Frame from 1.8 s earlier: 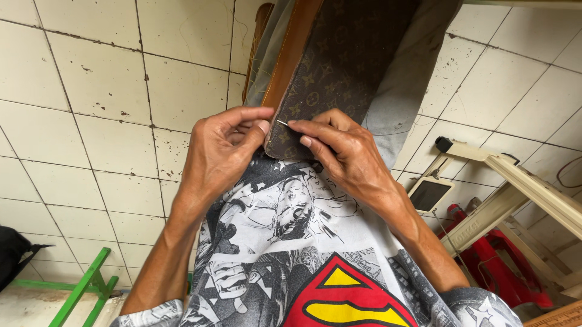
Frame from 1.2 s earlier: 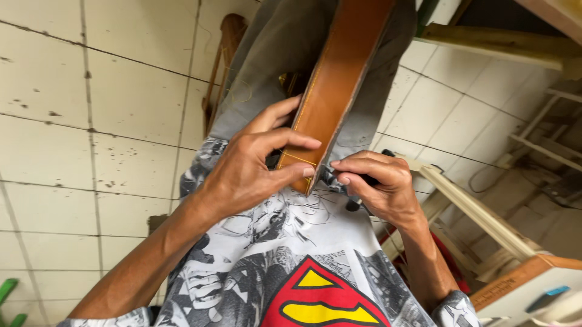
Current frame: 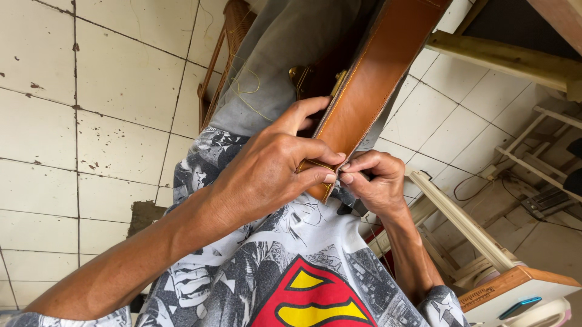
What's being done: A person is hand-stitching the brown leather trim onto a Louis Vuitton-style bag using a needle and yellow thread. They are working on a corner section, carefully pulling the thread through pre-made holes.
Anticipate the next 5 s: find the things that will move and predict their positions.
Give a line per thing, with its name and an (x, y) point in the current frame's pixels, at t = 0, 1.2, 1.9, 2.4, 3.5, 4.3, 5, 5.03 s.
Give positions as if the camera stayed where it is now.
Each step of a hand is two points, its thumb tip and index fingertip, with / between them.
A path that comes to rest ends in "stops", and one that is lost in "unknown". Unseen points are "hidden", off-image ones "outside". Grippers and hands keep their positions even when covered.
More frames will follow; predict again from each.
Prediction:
brown monogram bag with leather trim: (368, 86) (383, 86) (386, 94) (337, 78) (353, 83) (340, 80) stops
stitching awl needle: (342, 170) (353, 176) (357, 175) (315, 157) (304, 148) (308, 128) (310, 142) (311, 142)
yellow thread: (318, 165) (338, 180) (360, 180) (306, 158) (301, 150) (287, 129) stops
left hand: (336, 178)/(344, 164) (343, 187)/(346, 171) (355, 192)/(355, 191) (300, 166)/(302, 161) (296, 155)/(293, 164) (247, 140)/(263, 139) (241, 139)/(252, 136) (241, 138)/(252, 136)
right hand: (344, 180)/(349, 176) (353, 182)/(361, 180) (359, 183)/(363, 180) (319, 169)/(323, 167) (304, 158)/(323, 154) (312, 140)/(302, 148) (315, 151)/(316, 154) (317, 151)/(318, 154)

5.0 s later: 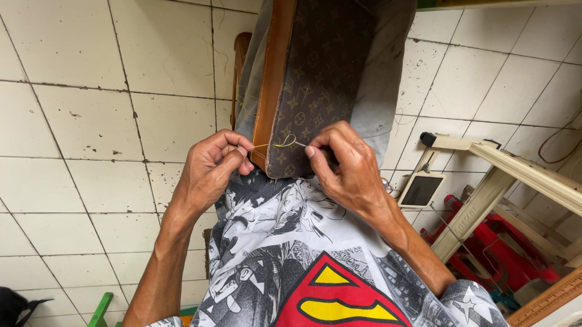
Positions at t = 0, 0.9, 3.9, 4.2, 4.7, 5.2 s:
stitching awl needle: (302, 145) (296, 145) hidden (525, 128) (359, 58) (470, 62)
yellow thread: (280, 143) (279, 144) (387, 73) (372, 53) (337, 78) (555, 101)
left hand: (244, 158)/(254, 153) (245, 157)/(255, 152) (374, 107)/(368, 119) (348, 67)/(346, 84) (324, 89)/(330, 106) (528, 139)/(488, 162)
right hand: (309, 152)/(312, 154) (301, 150)/(304, 153) (549, 188)/(554, 186) (523, 142)/(529, 140) (341, 97)/(342, 43) outside

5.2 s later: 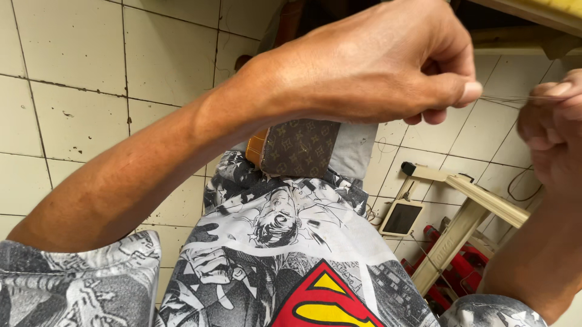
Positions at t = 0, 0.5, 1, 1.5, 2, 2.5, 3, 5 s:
stitching awl needle: (443, 75) (511, 87) (443, 104) (441, 106) (445, 94) (445, 80) (464, 80) hidden
yellow thread: (505, 98) (384, 85) (318, 88) (400, 102) (324, 61) (407, 74) (312, 60) hidden
left hand: (479, 97)/(453, 123) (305, 99)/(293, 115) (182, 78)/(183, 79) (384, 125)/(387, 102) (126, 14)/(132, 21) (385, 94)/(404, 64) (109, 45)/(118, 50) (440, 64)/(438, 66)
right hand: (568, 104)/(552, 103) (479, 76)/(484, 84) (417, 104)/(416, 105) (414, 106)/(414, 113) (419, 91)/(415, 98) (414, 89)/(411, 88) (436, 77)/(432, 86) outside

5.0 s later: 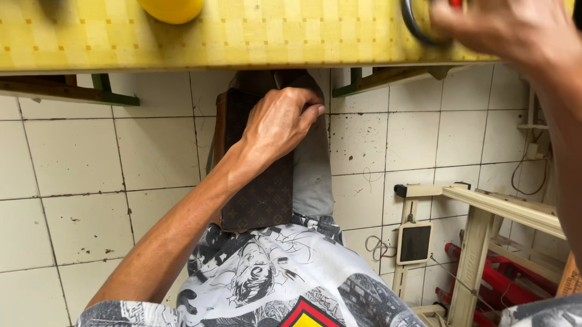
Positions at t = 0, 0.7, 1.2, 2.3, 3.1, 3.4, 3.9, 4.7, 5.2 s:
stitching awl needle: hidden (319, 219) (317, 200) hidden hidden hidden (321, 183) (282, 181) (267, 202)
red and black scissors: (432, 14) (317, 181) (314, 168) hidden hidden hidden hidden hidden hidden
left hand: (319, 115)/(322, 115) (296, 115)/(301, 119) (294, 102)/(292, 108) (299, 43)/(333, 60) (184, 198)/(187, 188) (203, 214)/(206, 201) (210, 214)/(212, 206) (164, 206)/(173, 221) (202, 210)/(209, 199)
right hand: (446, 39)/(471, 26) (360, 209)/(297, 210) (346, 223)/(291, 191) (369, 25)/(392, 43) unknown

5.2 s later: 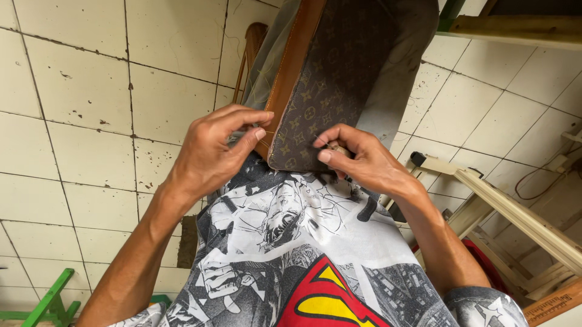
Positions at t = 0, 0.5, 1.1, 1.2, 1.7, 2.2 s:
stitching awl needle: (335, 148) (338, 138) (329, 138) (330, 138) (426, 128) (290, 131)
left hand: (260, 134)/(272, 123) (267, 135)/(267, 133) (263, 127)/(263, 133) (263, 127)/(262, 132) (231, 132)/(226, 112) (273, 142)/(275, 124)
right hand: (324, 162)/(321, 153) (310, 140)/(302, 138) (303, 137)/(297, 136) (302, 136)/(296, 136) (418, 135)/(418, 117) (303, 155)/(297, 136)

